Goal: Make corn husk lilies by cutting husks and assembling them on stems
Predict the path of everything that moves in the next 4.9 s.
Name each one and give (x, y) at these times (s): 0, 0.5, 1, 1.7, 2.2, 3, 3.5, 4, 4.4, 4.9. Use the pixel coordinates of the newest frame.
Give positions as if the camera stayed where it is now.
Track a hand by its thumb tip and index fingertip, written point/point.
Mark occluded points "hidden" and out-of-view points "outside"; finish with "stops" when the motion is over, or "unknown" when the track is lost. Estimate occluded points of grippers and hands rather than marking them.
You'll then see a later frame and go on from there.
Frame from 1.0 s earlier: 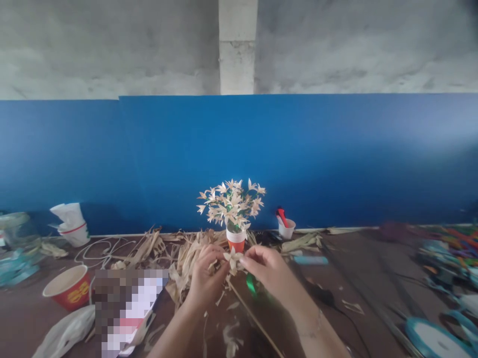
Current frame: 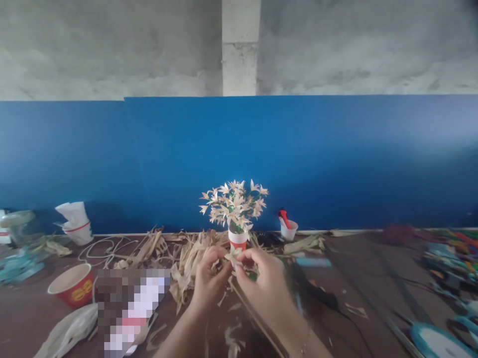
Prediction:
small corn husk lily: (232, 260) (231, 261) (231, 262) (234, 266) (239, 273) (239, 266) (234, 259) (239, 260) (238, 263) (237, 259)
left hand: (233, 258)/(232, 261) (232, 262)/(231, 269) (230, 260)/(229, 268) (233, 263)/(231, 272) (239, 269)/(239, 275) (233, 267)/(234, 273) (234, 261)/(231, 264) (241, 265)/(234, 267) stops
right hand: (240, 264)/(237, 264) (239, 267)/(235, 267) (240, 269)/(237, 264) (242, 260)/(245, 269) (244, 263)/(244, 266) (250, 256)/(251, 262) (246, 259)/(241, 262) (246, 257)/(242, 262) (246, 259)/(241, 263) (247, 262)/(242, 266)

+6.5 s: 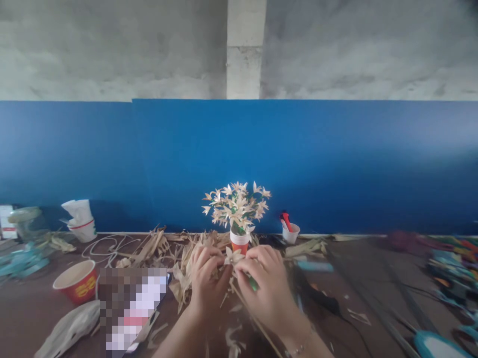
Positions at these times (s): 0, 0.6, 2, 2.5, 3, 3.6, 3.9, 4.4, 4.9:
small corn husk lily: (233, 259) (232, 259) (225, 250) (212, 240) (207, 237) (205, 245) (211, 248) (216, 251) (214, 243)
thin wooden stem stick: (259, 325) (259, 325) (248, 309) (259, 295) (255, 322) stops
dark-handled scissors: hidden hidden hidden hidden hidden (229, 278) (227, 279) (231, 275) (257, 274)
left hand: (227, 261)/(226, 270) (227, 261)/(229, 269) (228, 252)/(227, 258) (218, 245)/(218, 245) (212, 241)/(214, 240) (214, 250)/(215, 241) (218, 250)/(219, 243) (228, 253)/(228, 253) (220, 249)/(220, 250)
right hand: (243, 267)/(239, 273) (241, 270)/(235, 274) (266, 338)/(258, 337) (262, 296)/(260, 300) unknown

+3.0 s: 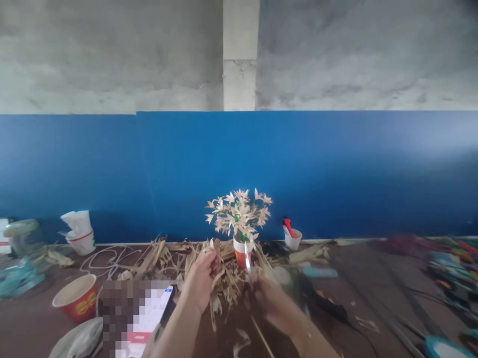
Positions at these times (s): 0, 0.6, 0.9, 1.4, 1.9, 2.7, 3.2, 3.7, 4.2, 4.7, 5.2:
small corn husk lily: (211, 246) (209, 254) (215, 257) (220, 260) (218, 251) (238, 268) (251, 276) stops
dark-handled scissors: hidden (234, 287) (232, 288) (237, 284) (262, 283) hidden hidden hidden (248, 357) outside outside
left hand: (216, 250)/(217, 249) (218, 258)/(218, 250) (222, 259)/(223, 252) (233, 261)/(232, 262) (225, 258)/(224, 259) (237, 276)/(237, 280) (247, 288)/(250, 288) (224, 266)/(224, 270) (209, 284)/(210, 281) (201, 262)/(200, 267) (202, 263)/(201, 266)

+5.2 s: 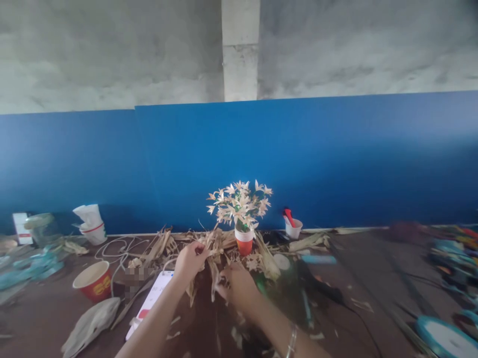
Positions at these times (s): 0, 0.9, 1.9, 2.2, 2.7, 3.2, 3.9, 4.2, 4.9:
dark-handled scissors: (252, 341) (252, 341) hidden hidden hidden (249, 310) (231, 289) stops
long corn husk strip: (214, 277) (242, 255) (226, 277) (225, 280) (208, 269) (205, 265) (207, 273) (207, 272) (203, 274)
left hand: (206, 251)/(205, 254) (205, 254)/(204, 244) (236, 282)/(233, 285) (234, 283)/(228, 282) (213, 263)/(211, 269) (207, 263)/(202, 269) (212, 267)/(212, 286) (211, 268)/(211, 285) (214, 267)/(211, 279)
right hand: (220, 287)/(221, 279) (255, 249)/(252, 253) (242, 280)/(240, 283) (241, 278)/(241, 287) (249, 315)/(247, 313) (258, 334)/(246, 324) (224, 308)/(226, 294) unknown

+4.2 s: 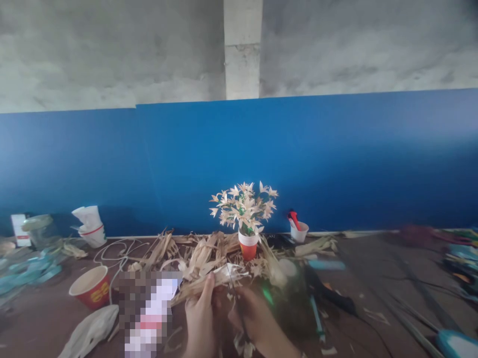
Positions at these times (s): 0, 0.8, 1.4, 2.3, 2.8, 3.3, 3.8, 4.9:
dark-handled scissors: (236, 298) (236, 295) (255, 283) (242, 314) (238, 308) (247, 317) stops
long corn husk strip: (211, 279) (207, 282) (226, 280) (205, 275) stops
left hand: (214, 275)/(215, 294) (217, 274)/(214, 287) (241, 291)/(238, 298) (212, 270)/(212, 285) (212, 268)/(212, 283) (218, 270)/(215, 286) (212, 267)/(211, 284) (214, 268)/(214, 283)

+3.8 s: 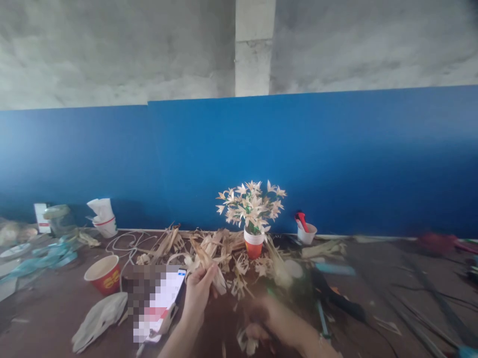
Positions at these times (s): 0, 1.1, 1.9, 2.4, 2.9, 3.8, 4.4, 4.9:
dark-handled scissors: (252, 316) (250, 313) (246, 306) (244, 304) (249, 309) stops
left hand: (217, 264)/(216, 280) (219, 265)/(219, 280) (218, 266)/(215, 279) (219, 269)/(217, 281) (216, 265)/(214, 282) (227, 270)/(224, 284) (228, 270)/(224, 284) (223, 269)/(217, 277)
right hand: (245, 336)/(246, 329) (244, 334)/(244, 332) (237, 329)/(239, 328) (239, 326)/(239, 326) (243, 329)/(243, 326) (252, 326)/(251, 326) (247, 317)/(253, 324) (242, 325)/(243, 320)

